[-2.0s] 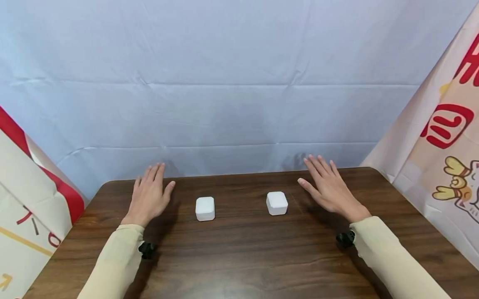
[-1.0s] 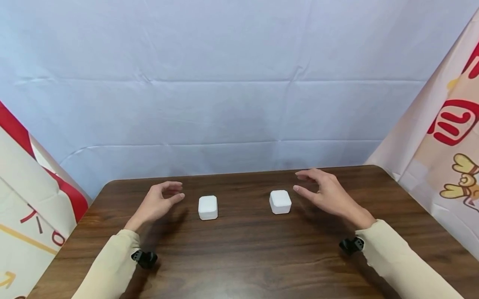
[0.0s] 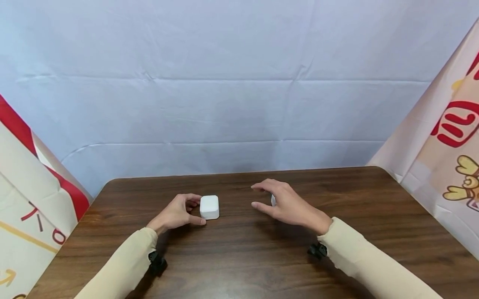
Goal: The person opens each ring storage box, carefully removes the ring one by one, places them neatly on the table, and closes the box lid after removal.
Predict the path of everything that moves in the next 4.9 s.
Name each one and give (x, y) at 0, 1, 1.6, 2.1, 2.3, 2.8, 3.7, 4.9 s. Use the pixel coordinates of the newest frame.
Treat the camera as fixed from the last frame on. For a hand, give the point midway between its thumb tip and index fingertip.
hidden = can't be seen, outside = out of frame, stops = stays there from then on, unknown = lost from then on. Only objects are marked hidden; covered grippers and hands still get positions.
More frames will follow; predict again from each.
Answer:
right hand: (257, 197) (240, 198) (228, 199) (224, 201) (223, 203) (219, 206) stops

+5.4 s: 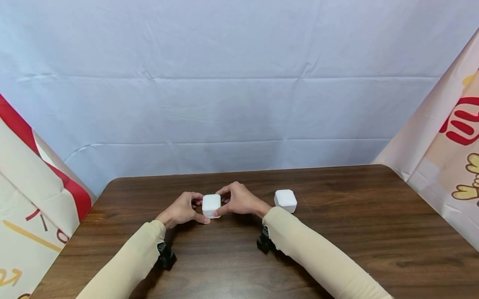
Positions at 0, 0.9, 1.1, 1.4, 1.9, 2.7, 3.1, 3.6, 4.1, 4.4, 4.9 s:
right hand: (219, 207) (220, 204) (220, 203) (220, 202) (221, 197) (220, 194) (220, 192) (225, 192) (226, 202) (223, 207) (219, 209)

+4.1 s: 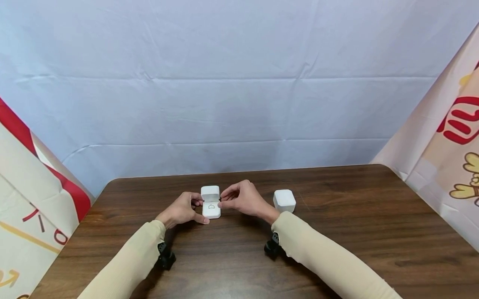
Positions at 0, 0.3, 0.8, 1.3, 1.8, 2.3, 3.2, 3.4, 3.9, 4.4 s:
silver ring: (211, 207) (211, 207) (211, 207) (211, 207) (211, 207) (211, 207) (211, 206) (212, 205) (215, 215) (215, 232)
right hand: (225, 202) (222, 207) (218, 209) (218, 209) (218, 208) (218, 208) (219, 206) (219, 206) (222, 217) (222, 234)

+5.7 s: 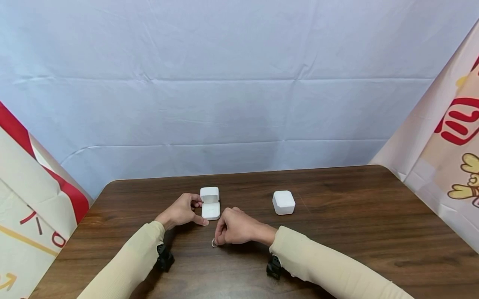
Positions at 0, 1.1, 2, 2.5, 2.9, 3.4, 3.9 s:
right hand: (222, 243) (221, 243) (224, 203) (223, 193) (221, 190) (219, 193) (218, 195)

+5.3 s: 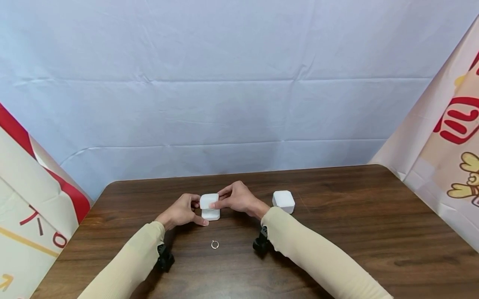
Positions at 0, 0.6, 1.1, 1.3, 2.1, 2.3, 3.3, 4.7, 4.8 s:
left hand: (214, 215) (215, 215) (214, 215) (214, 215) (214, 214) (214, 214) (208, 202) (261, 201) (264, 202)
right hand: (219, 201) (219, 206) (219, 207) (219, 208) (225, 205) (229, 203) (273, 189) (305, 202) (304, 203)

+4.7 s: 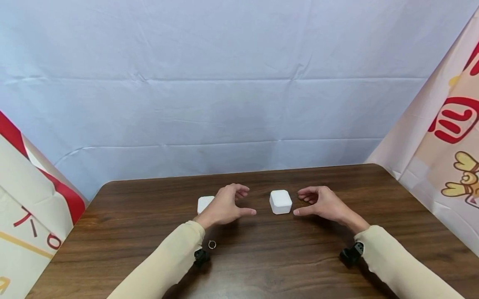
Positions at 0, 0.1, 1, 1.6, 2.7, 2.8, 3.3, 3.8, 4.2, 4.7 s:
left hand: (258, 201) (261, 201) (279, 198) (283, 198) (286, 201) (286, 201) (286, 200) (286, 198) (285, 195) (284, 193)
right hand: (302, 201) (301, 202) (291, 202) (287, 204) stops

